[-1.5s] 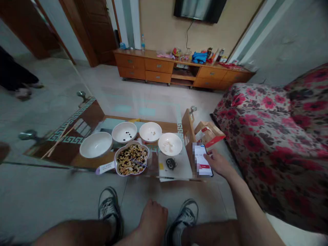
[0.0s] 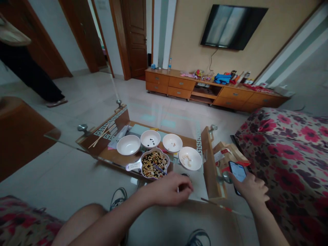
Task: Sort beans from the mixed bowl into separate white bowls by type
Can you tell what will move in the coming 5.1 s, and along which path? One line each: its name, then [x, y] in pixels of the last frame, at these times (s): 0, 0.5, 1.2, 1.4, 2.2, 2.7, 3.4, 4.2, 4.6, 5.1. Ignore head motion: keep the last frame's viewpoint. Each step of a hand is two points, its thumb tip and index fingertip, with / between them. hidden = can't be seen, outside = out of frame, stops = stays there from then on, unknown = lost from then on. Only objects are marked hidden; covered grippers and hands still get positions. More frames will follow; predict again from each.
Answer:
flower-shaped bowl of mixed beans: [155, 165] [157, 165] [163, 166] [168, 168] [172, 169] [174, 172] stops
white bowl with pale beans: [190, 159] [191, 159] [203, 163] stops
blue-purple tweezers: [160, 169] [160, 169] [160, 169] [160, 169] [178, 168] [182, 166] [182, 168] [179, 169] [178, 168] [180, 174]
left hand: [188, 191]/[192, 194] [150, 159]/[150, 154] [148, 164]/[153, 159] [156, 165]/[158, 162] [160, 165]/[159, 160] [162, 167]/[160, 165] [166, 171]/[158, 172] stops

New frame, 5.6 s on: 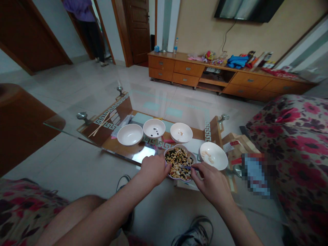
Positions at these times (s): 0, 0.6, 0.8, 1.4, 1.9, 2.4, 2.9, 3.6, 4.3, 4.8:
smartphone: [255, 175] [255, 175] [255, 175] [255, 175] [255, 175] [255, 175] [255, 173] [259, 186] [197, 211] [205, 176]
blue-purple tweezers: [188, 167] [189, 165] [201, 159] [220, 157] [207, 160] [197, 165] [192, 163] [186, 157] [187, 151] [186, 150]
left hand: [171, 162]/[162, 163] [171, 162]/[162, 163] [170, 162]/[161, 163] [171, 162]/[161, 162] [170, 163]/[162, 163] [181, 163]/[178, 152] [185, 164]/[186, 165] [182, 158]/[182, 160] [180, 153]/[182, 153] [178, 152]/[181, 152]
right hand: [194, 168]/[191, 168] [193, 168]/[191, 168] [206, 163]/[203, 162] [223, 160]/[222, 159] [205, 160]/[204, 158] [196, 165]/[193, 162] [242, 155]/[249, 155] [249, 178]/[255, 186] [194, 224]/[194, 214] [198, 172]/[202, 172]

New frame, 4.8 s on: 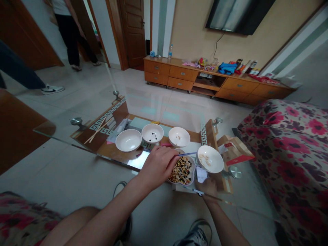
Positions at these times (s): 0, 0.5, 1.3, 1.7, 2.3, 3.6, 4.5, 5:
blue-purple tweezers: [186, 154] [185, 155] [189, 152] [189, 158] [189, 157] [186, 160] [184, 161] [212, 155]
left hand: [178, 157]/[180, 157] [178, 158]/[180, 157] [182, 155]/[185, 159] [181, 156]/[183, 157] [176, 150]/[176, 155] [166, 157]/[163, 161] [165, 159]/[160, 167] [165, 158]/[161, 164]
right hand: [196, 176]/[200, 175] [193, 177]/[194, 172] [189, 151]/[190, 159] [185, 157]/[183, 158] [189, 156]/[187, 160] [185, 159]/[183, 159] [184, 159]/[183, 162] [210, 155]/[210, 157]

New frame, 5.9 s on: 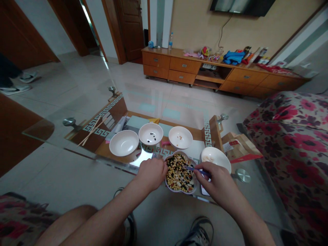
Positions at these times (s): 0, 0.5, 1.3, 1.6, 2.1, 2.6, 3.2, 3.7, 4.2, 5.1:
blue-purple tweezers: [197, 170] [193, 174] [193, 174] [194, 175] [193, 175] [194, 173] [195, 171] [195, 150] [196, 158] [192, 177]
right hand: [196, 170]/[193, 172] [194, 174]/[192, 176] [194, 174]/[190, 174] [194, 175]/[192, 177] [194, 175]/[192, 176] [193, 174]/[191, 176] [195, 172]/[192, 173] [194, 149]/[193, 149] [194, 158]/[193, 160] [190, 176]/[188, 180]

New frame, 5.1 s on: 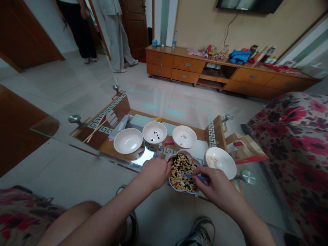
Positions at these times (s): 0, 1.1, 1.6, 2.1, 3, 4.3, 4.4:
blue-purple tweezers: [196, 177] [190, 178] [189, 178] [189, 178] [189, 179] [196, 170] [200, 164]
right hand: [194, 176]/[192, 180] [190, 180]/[187, 182] [190, 180]/[188, 182] [190, 180]/[187, 183] [190, 180]/[187, 184] [193, 169]/[190, 171] [196, 163]/[193, 164]

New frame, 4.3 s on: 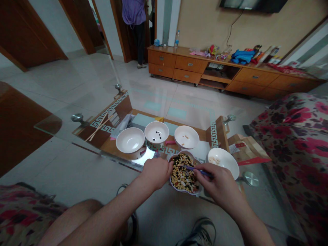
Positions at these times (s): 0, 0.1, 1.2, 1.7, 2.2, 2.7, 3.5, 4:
blue-purple tweezers: [198, 170] [202, 164] [199, 171] [193, 176] [195, 183] [195, 183] [195, 182] [223, 171]
right hand: [196, 170]/[192, 171] [199, 163]/[195, 164] [200, 171]/[197, 174] [194, 176]/[193, 178] [196, 183]/[196, 187] [197, 184]/[195, 187] [196, 183]/[194, 187] [218, 170]/[216, 173]

